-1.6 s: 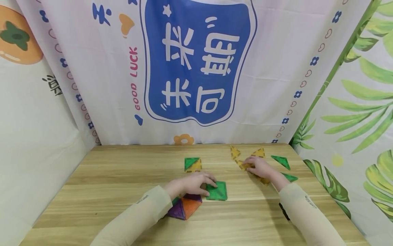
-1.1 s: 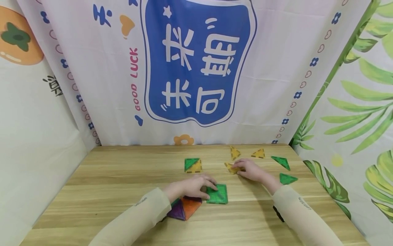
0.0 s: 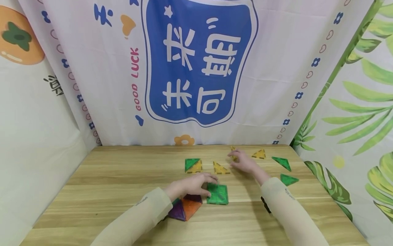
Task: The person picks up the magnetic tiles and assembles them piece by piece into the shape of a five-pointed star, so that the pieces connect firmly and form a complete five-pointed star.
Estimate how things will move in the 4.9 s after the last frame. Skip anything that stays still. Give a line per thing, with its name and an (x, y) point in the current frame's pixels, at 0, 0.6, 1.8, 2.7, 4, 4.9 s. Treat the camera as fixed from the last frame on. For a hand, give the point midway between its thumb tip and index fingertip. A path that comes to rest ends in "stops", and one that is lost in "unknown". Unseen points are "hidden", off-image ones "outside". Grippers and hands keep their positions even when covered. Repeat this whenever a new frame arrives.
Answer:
yellow patterned triangle tile: (235, 154) (234, 155) (219, 164) stops
yellow patterned triangle tile: (264, 180) (264, 180) (264, 180) (264, 180) (245, 182) (241, 185)
left hand: (210, 188) (210, 174) (205, 174) stops
right hand: (223, 160) (229, 159) (220, 169) (247, 170) (240, 182) (244, 165)

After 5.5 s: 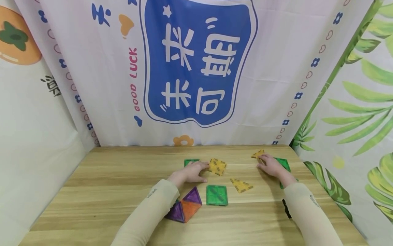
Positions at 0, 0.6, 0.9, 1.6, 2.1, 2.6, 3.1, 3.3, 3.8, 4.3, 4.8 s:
yellow patterned triangle tile: (258, 155) (255, 159) (254, 160) (255, 161) (251, 164) (247, 167) (244, 171) (244, 173) (242, 179) stops
left hand: (204, 173) (204, 173) (204, 173) (204, 173) (209, 173) (221, 189) (226, 194) stops
right hand: (252, 160) (251, 164) (251, 165) (248, 160) (246, 165) (242, 169) (240, 172) (240, 174) (238, 177) (241, 177) (264, 175)

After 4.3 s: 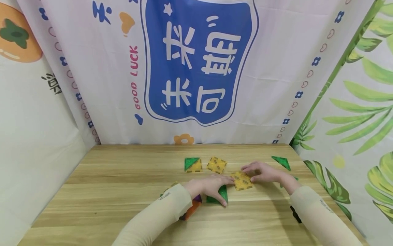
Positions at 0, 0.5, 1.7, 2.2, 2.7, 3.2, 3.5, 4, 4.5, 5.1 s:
green triangle tile: (295, 179) (295, 179) (265, 189) (265, 190) (266, 190) (264, 192) (260, 196) (253, 199) (248, 200) (245, 199)
green triangle tile: (282, 161) (282, 161) (282, 161) (280, 162) (280, 162) (280, 164) (279, 167) (277, 173) (275, 181) (274, 184)
left hand: (226, 193) (226, 192) (226, 192) (235, 195) (252, 204) (251, 207) (248, 210) (241, 212) (235, 213) (233, 203)
right hand: (241, 176) (264, 174) (255, 182) (270, 167) (275, 167) (277, 168) (276, 172) (274, 177) (271, 182) (266, 183)

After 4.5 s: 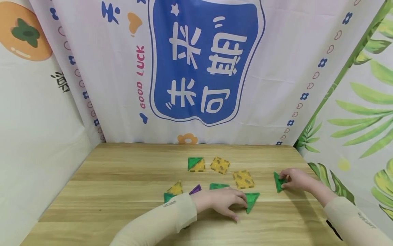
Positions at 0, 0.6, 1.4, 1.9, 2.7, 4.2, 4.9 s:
green square of joined tiles: (219, 187) (219, 187) (219, 187) (219, 187) (219, 187) (219, 187) (233, 207)
multicolored five-triangle tile assembly: (177, 192) (177, 192) (177, 192) (177, 192) (177, 192) (188, 200) (189, 201)
green triangle tile: (251, 200) (249, 199) (248, 199) (248, 199) (248, 198) (255, 192) (255, 192)
green triangle tile: (279, 182) (278, 185) (264, 197) (259, 200) (258, 205) hidden hidden
left hand: (239, 213) (236, 204) (235, 203) (236, 203) (226, 195) (171, 188) (172, 186)
right hand: (275, 184) (270, 184) (257, 194) (252, 197) (243, 191) (193, 193) (193, 193)

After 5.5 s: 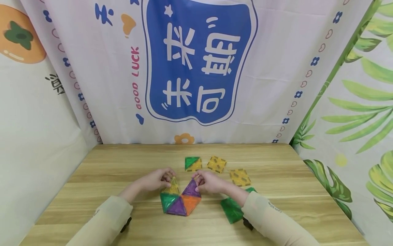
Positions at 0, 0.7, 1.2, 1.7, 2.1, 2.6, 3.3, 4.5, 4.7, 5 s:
green triangle tile: (251, 189) (251, 189) (251, 189) (251, 189) (251, 189) (251, 189) (251, 189) (251, 189) (251, 189) (248, 204)
left hand: (168, 180) (168, 178) (169, 178) (168, 177) (168, 176) (171, 177) (174, 180) (175, 195) (176, 195) (179, 195)
right hand: (189, 184) (190, 181) (189, 182) (188, 187) (189, 186) (185, 182) (182, 183) (199, 183) (211, 189) (224, 201)

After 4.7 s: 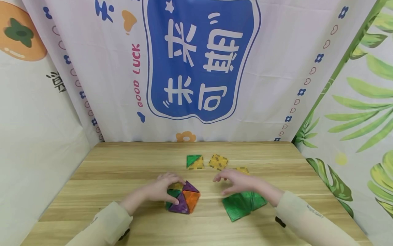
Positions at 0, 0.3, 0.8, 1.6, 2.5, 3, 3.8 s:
green square of joined tiles: (237, 206) (236, 206) (231, 201) (229, 197) (228, 199) stops
multicolored five-triangle tile assembly: (183, 195) (186, 196) (190, 196) (190, 204) stops
yellow patterned triangle tile: (239, 177) (239, 177) (239, 177) (239, 177) (248, 176) (250, 176) (252, 172)
yellow patterned triangle tile: (243, 171) (243, 171) (243, 171) (243, 171) (251, 170) (253, 169) (257, 171)
green triangle tile: (249, 197) (251, 205) (248, 199) (246, 193) (251, 188) (254, 187) hidden
left hand: (178, 193) (181, 193) (184, 194) (215, 202) (218, 205) (219, 199) (216, 197)
right hand: (212, 187) (226, 200) (225, 199) (234, 190) (243, 184) (241, 186) (228, 196)

